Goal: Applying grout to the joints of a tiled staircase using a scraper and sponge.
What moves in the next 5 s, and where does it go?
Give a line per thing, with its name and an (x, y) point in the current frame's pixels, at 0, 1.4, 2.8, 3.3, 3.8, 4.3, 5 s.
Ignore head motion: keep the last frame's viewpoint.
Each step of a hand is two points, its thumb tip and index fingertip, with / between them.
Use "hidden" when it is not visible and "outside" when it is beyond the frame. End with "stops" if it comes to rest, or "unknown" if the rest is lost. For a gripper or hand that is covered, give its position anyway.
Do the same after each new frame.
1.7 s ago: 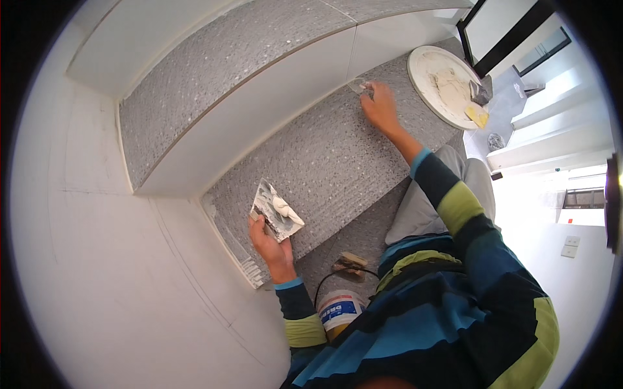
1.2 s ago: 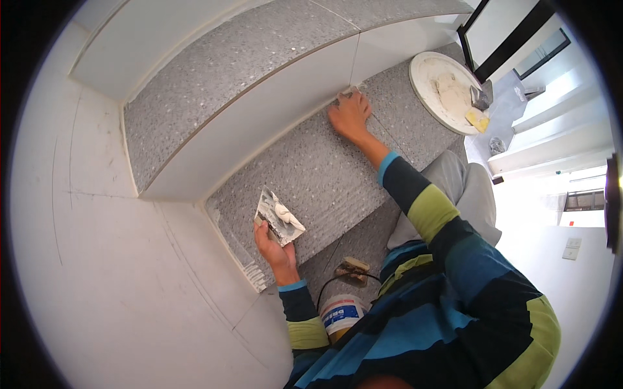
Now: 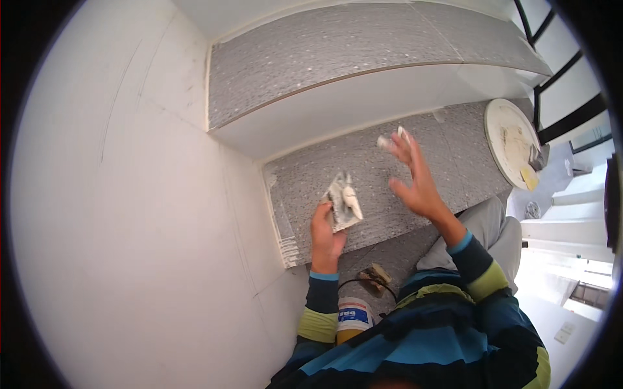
metal putty scraper: (342, 203) (357, 209) (330, 206) (329, 207) (432, 181) (473, 165) (481, 162)
left hand: (323, 199)/(332, 187) (339, 202)/(346, 192) (313, 205)/(319, 188) (320, 201)/(327, 193) (428, 176)/(435, 175) (470, 159)/(476, 161) (478, 156)/(483, 151)
right hand: (395, 178)/(403, 131) (401, 198)/(374, 190) (410, 120)/(390, 114) (464, 179)/(451, 145) (488, 212)/(488, 192) (525, 189)/(523, 188) (508, 163)/(509, 164)

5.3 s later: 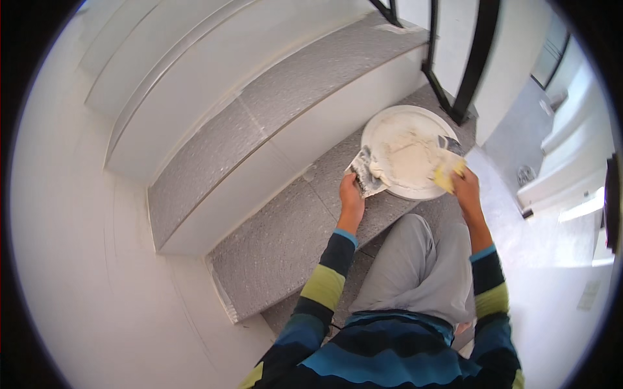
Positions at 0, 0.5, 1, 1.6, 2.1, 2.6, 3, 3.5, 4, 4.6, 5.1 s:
metal putty scraper: (366, 173) (365, 164) (346, 210) (156, 227) (287, 257) (315, 246) (279, 236) (272, 242) (271, 244) (272, 241) (317, 210)
yellow notched spreader: (448, 172) (450, 175) (475, 189) (221, 172) (338, 222) (347, 237) (333, 170) (325, 163) (345, 150) (359, 145) (337, 211)
white round lid with grout: (411, 152) (413, 150) (413, 159) (200, 175) (207, 186) stops
dark gray sponge: (450, 146) (451, 147) (467, 147) (223, 137) (223, 157) stops
left hand: (354, 171)/(360, 162) (353, 162)/(358, 160) (321, 201)/(334, 184) (149, 235)/(152, 220) (263, 261)/(268, 250) (296, 242)/(302, 234) (263, 236)/(265, 227) (258, 242)/(260, 231) (257, 242)/(258, 231) (259, 238)/(261, 227) (304, 206)/(309, 201)
right hand: (451, 172)/(448, 168) (454, 176)/(452, 170) (477, 192)/(476, 177) (221, 170)/(221, 168) (341, 232)/(339, 224) (365, 235)/(346, 232) (348, 174)/(336, 169) (340, 165)/(338, 161) (355, 150)/(355, 146) (372, 145)/(372, 145) (359, 211)/(342, 211)

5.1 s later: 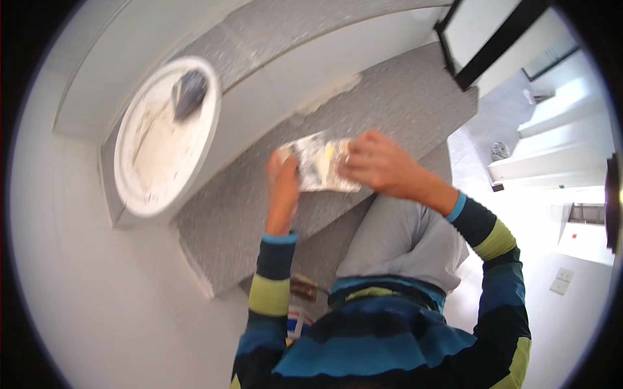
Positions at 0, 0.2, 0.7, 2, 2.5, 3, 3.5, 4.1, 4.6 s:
metal putty scraper: (306, 162) (268, 175) (248, 199) (259, 184) (267, 178) (349, 132) (363, 144) (274, 182) (277, 183)
yellow notched spreader: (340, 165) (380, 164) (409, 126) (385, 75) (393, 77) (424, 134) (406, 151) (404, 64) (416, 60)
left hand: (290, 157)/(296, 151) (254, 174)/(255, 168) (232, 193)/(227, 188) (241, 182)/(242, 180) (250, 179)/(249, 173) (327, 135)/(331, 129) (341, 167)/(343, 153) (256, 183)/(257, 176) (257, 184)/(258, 178)
right hand: (365, 166)/(346, 165) (399, 170)/(386, 164) (420, 138)/(413, 123) (396, 80)/(393, 77) (410, 82)/(403, 78) (426, 146)/(420, 129) (423, 148)/(409, 133) (415, 73)/(408, 66) (423, 65)/(420, 63)

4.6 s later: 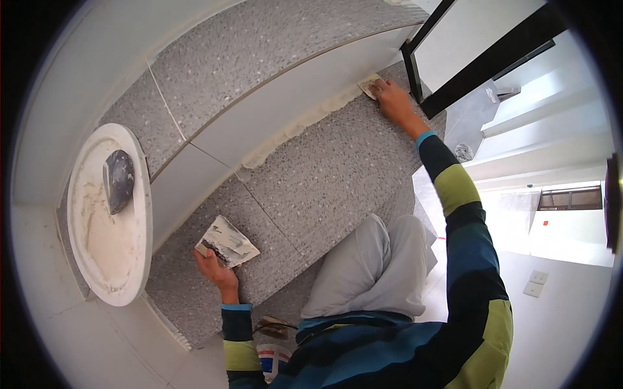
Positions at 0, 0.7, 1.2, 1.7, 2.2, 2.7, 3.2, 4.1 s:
metal putty scraper: (227, 243) (228, 244) (229, 255) (222, 269) (210, 294) (209, 301) (238, 258) (266, 270)
yellow notched spreader: (371, 86) hidden hidden (237, 284) (231, 237) (229, 198) (267, 253) (295, 265)
left hand: (208, 249)/(208, 238) (206, 251)/(210, 240) (208, 266)/(207, 250) (212, 278)/(217, 270) (195, 302)/(196, 282) (196, 302)/(199, 291) (223, 265)/(229, 256) (260, 290)/(248, 274)
right hand: (379, 91)/(375, 89) (352, 100)/(352, 96) (225, 184)/(227, 179) (260, 278)/(238, 276) (342, 109)/(343, 108) (235, 189)/(238, 188) (289, 246)/(265, 249) (306, 273)/(296, 256)

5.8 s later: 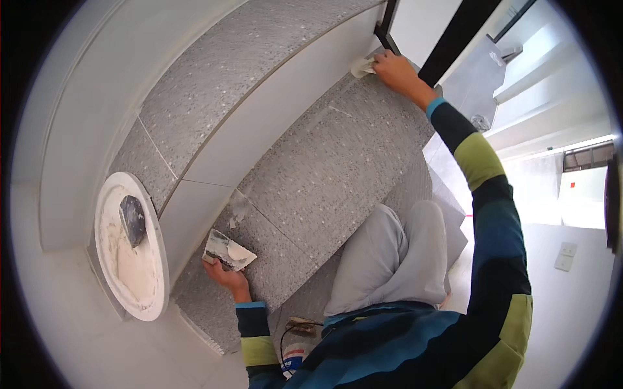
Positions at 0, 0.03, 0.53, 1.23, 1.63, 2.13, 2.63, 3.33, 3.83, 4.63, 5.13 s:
metal putty scraper: (228, 252) (230, 251) (236, 244) (234, 268) (232, 268) (259, 254) (238, 282) (228, 284) (230, 292) (229, 288) (260, 282)
yellow notched spreader: (367, 66) (370, 65) (352, 103) (359, 77) (362, 66) (266, 251) (331, 126) (149, 270) stops
left hand: (214, 257)/(206, 244) (215, 256)/(207, 244) (221, 252)/(216, 240) (218, 269)/(218, 257) (216, 272)/(214, 259) (247, 255)/(250, 246) (230, 284)/(230, 269) (219, 288)/(214, 272) (218, 298)/(212, 284) (218, 294)/(212, 280) (249, 281)/(254, 277)
right hand: (383, 70)/(379, 64) (384, 69)/(380, 64) (373, 108)/(362, 101) (377, 69)/(379, 66) (367, 68)/(368, 68) (287, 252)/(264, 249) (336, 130)/(337, 123) (276, 135)/(288, 110) (361, 70)/(376, 54) (277, 153)/(286, 126) (291, 296)/(254, 284)

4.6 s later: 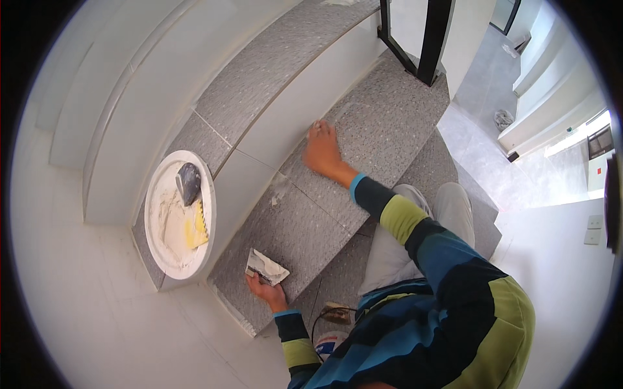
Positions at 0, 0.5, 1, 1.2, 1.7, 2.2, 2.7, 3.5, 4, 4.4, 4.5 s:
metal putty scraper: (266, 267) (294, 254) (267, 266) (267, 267) (265, 264) (281, 246) (301, 242) (254, 278) (255, 277) (251, 275) (259, 271)
left hand: (254, 272)/(250, 260) (284, 253)/(290, 249) (255, 267)/(253, 255) (255, 270)/(251, 259) (252, 267)/(248, 255) (276, 254)/(281, 244) (286, 242)/(290, 230) (244, 283)/(238, 271) (244, 283)/(238, 270) (241, 281)/(238, 267) (251, 273)/(252, 264)
right hand: (309, 145)/(314, 122) (322, 257)/(288, 237) (371, 93)/(373, 81) (373, 74)/(378, 63) (322, 133)/(326, 109) (338, 245)/(301, 235) (332, 222)/(307, 221) (291, 163)/(299, 141) (268, 190)/(279, 160) (255, 249)/(246, 216) (270, 268)/(247, 238)

